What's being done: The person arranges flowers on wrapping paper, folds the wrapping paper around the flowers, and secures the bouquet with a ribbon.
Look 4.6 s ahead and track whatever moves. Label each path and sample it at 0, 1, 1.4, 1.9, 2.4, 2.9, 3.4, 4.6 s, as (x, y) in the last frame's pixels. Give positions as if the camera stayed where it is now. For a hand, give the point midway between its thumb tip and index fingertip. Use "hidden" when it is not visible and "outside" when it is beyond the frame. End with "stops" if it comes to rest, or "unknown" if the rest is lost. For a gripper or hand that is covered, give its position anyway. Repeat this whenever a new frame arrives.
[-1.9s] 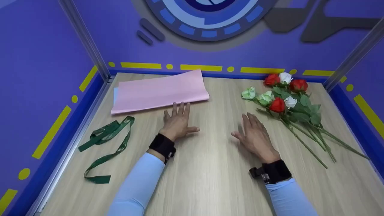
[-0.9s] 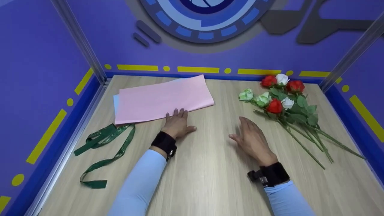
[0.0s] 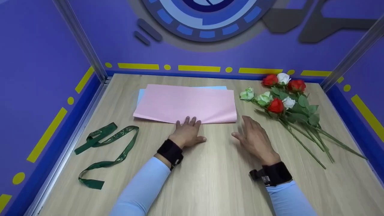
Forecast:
pink and blue wrapping paper: (187, 105) (220, 123) (219, 123) (219, 122) (223, 123) (218, 119) (211, 119) (207, 131)
left hand: (205, 131) (212, 136) (205, 132) (206, 132) (209, 130) (199, 111) (182, 101) (160, 122)
right hand: (241, 127) (259, 138) (257, 139) (254, 139) (257, 131) (250, 128) (220, 145) (247, 152)

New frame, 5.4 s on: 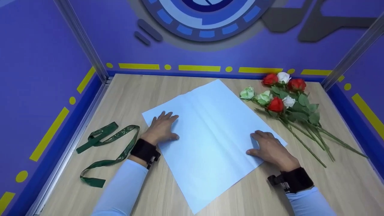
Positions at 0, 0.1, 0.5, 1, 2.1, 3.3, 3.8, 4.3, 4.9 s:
pink and blue wrapping paper: (211, 134) (213, 135) (218, 136) stops
pale green rose with leafy stem: (281, 117) (281, 117) (281, 117) (281, 117) (281, 117) (281, 113) (262, 102) (226, 101) (217, 104)
left hand: (180, 128) (182, 131) (186, 134) unknown
right hand: (252, 144) (254, 145) (260, 144) (254, 143) (267, 136) (300, 138) (274, 125) (231, 120) (225, 127)

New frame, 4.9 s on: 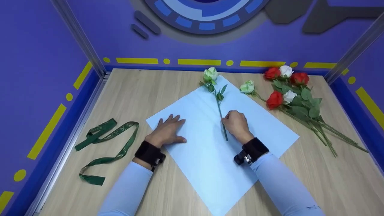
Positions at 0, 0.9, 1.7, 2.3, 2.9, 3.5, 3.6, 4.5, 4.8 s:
pale green rose with bare stem: (268, 103) (268, 103) (268, 103) (268, 103) (268, 103) (268, 103) (268, 103) (263, 99) (251, 95)
right hand: (226, 123) (217, 128) (218, 128) (226, 124) (275, 122) (298, 126) (299, 127) (289, 122) (265, 119)

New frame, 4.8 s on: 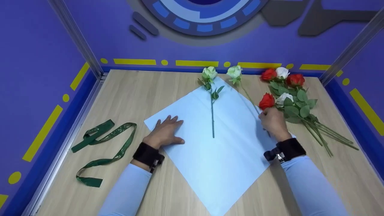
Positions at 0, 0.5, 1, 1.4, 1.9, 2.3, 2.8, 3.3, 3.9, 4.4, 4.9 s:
pale green rose with bare stem: (248, 96) (224, 97) (220, 100) stops
red rose: (293, 113) (293, 113) (293, 113) (293, 113) (293, 113) (293, 113) (293, 113) (293, 113) (295, 116) (286, 104) (250, 93)
right hand: (262, 119) (228, 117) (221, 122) (221, 122) (241, 121) (267, 121) (295, 127) (314, 130) (320, 133) (307, 125) (261, 114)

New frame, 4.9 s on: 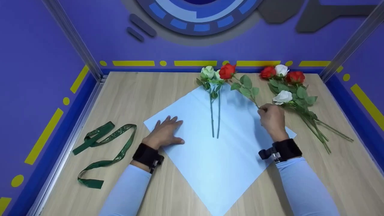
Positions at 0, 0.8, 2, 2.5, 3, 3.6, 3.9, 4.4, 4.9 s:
red rose: (248, 91) (230, 89) (229, 96) stops
right hand: (261, 112) (232, 109) (228, 112) (227, 113) (226, 113) (231, 112) (245, 113) (274, 117) (303, 125)

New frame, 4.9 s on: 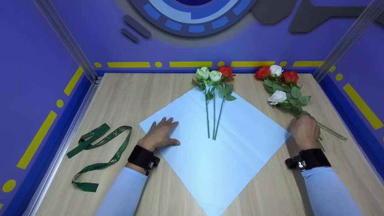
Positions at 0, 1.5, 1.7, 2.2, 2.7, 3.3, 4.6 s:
white rose: (296, 112) (288, 113) (287, 112) (272, 98) (221, 95) (214, 93) (212, 94)
right hand: (297, 125) (306, 130) (306, 128) (287, 119) (226, 112) (213, 109) (218, 114)

